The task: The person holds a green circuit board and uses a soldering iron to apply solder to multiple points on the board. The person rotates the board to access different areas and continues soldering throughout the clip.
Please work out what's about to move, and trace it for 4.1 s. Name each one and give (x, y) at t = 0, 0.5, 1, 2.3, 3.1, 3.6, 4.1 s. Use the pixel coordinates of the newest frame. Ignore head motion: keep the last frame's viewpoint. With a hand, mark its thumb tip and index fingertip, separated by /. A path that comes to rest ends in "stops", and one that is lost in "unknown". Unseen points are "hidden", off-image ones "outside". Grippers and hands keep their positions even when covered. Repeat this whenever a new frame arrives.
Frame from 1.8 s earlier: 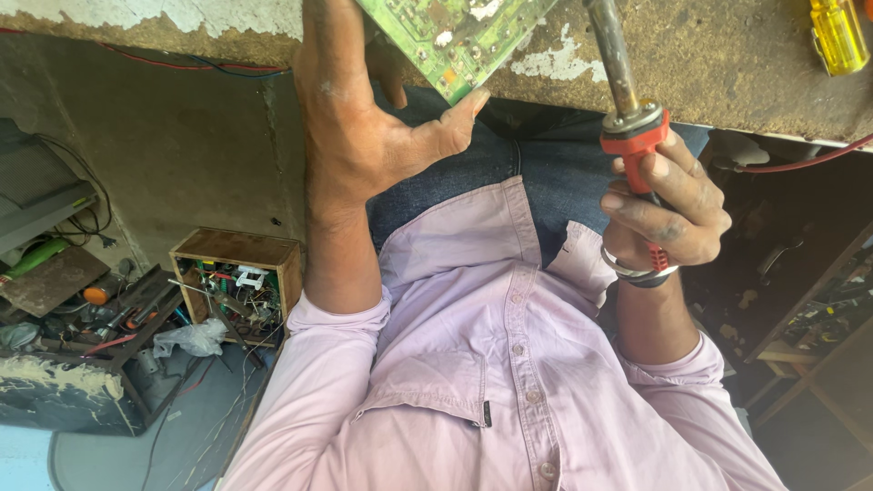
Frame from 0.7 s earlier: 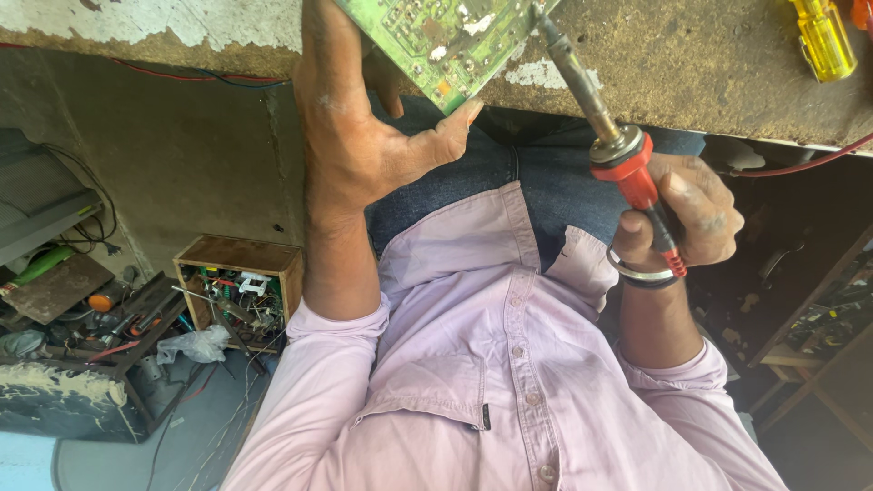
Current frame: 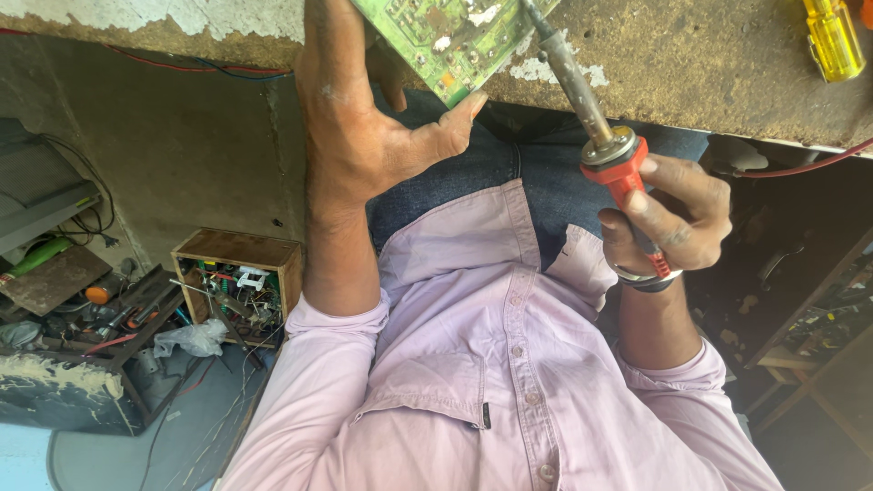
red-handled soldering iron: (614, 154) (598, 164) (616, 153) (695, 138) (605, 157) (618, 148) (611, 153)
right hand: (598, 226)/(624, 199) (580, 235)/(608, 205) (591, 225)/(622, 197) (658, 208)/(699, 172) (582, 223)/(611, 198) (594, 216)/(625, 193) (588, 216)/(616, 195)

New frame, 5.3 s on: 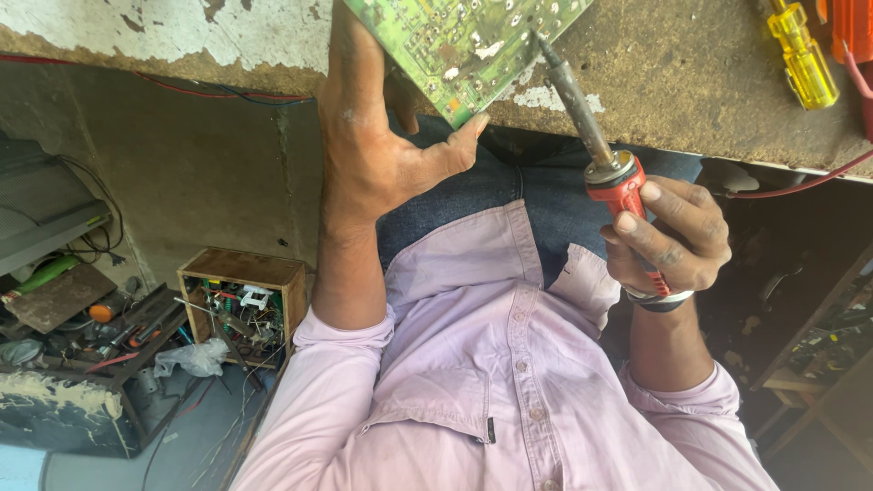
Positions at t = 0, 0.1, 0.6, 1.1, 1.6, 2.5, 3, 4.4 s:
left hand: (487, 118)/outside (486, 119)/outside (484, 120)/outside (487, 119)/outside (484, 118)/outside (488, 125)/(380, 10) (485, 123)/outside (484, 122)/(380, 14)
right hand: (591, 225)/(615, 221) (589, 225)/(612, 221) (590, 213)/(606, 223) (590, 212)/(603, 228) (593, 210)/(586, 228) (602, 232)/(636, 204) (604, 235)/(630, 205) (605, 237)/(629, 214)

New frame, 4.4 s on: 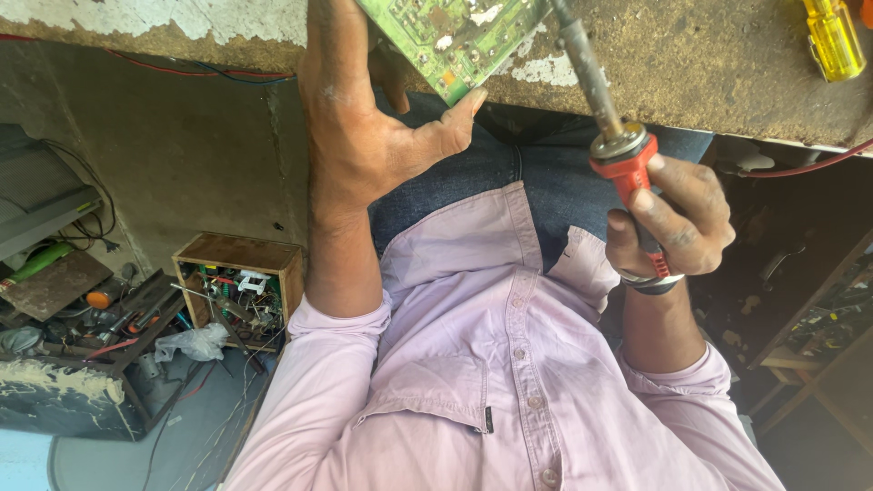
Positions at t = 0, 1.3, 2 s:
right hand: (607, 219)/(632, 194) (582, 211)/(602, 213) (587, 220)/(607, 211)

